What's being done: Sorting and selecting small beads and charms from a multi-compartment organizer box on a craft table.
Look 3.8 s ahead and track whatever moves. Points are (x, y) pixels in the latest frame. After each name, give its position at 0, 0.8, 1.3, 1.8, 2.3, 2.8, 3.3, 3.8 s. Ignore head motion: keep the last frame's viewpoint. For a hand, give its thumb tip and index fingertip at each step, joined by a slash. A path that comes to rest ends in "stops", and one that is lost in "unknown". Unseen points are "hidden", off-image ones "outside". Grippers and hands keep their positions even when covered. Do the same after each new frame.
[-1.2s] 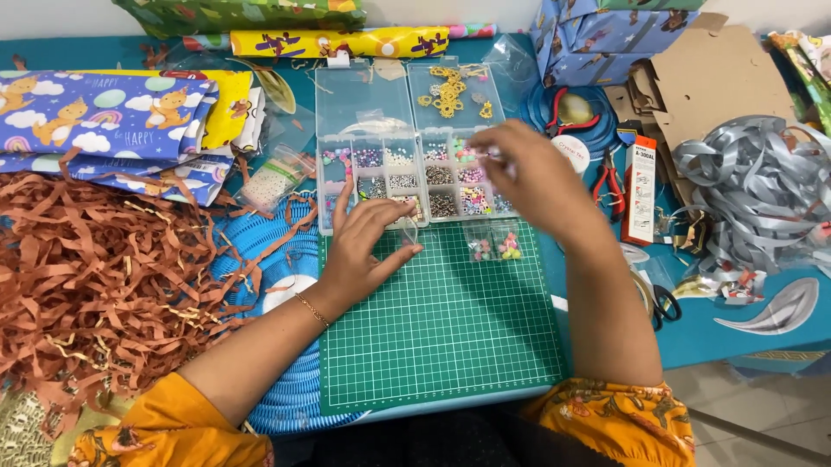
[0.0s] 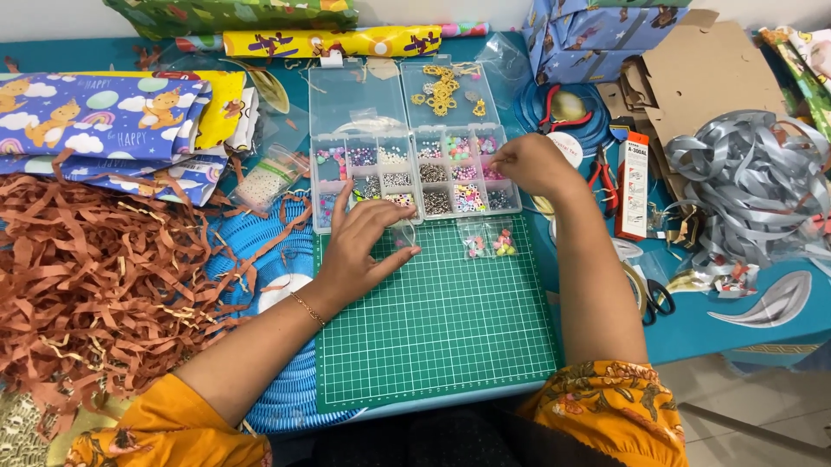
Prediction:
right hand: (497, 169)/(494, 165) (415, 234)/(397, 227) (494, 165)/(497, 161) (492, 170)/(495, 168) (432, 220)/(421, 209) (506, 157)/(498, 146) (505, 177)/(505, 172) (442, 190)/(433, 185)

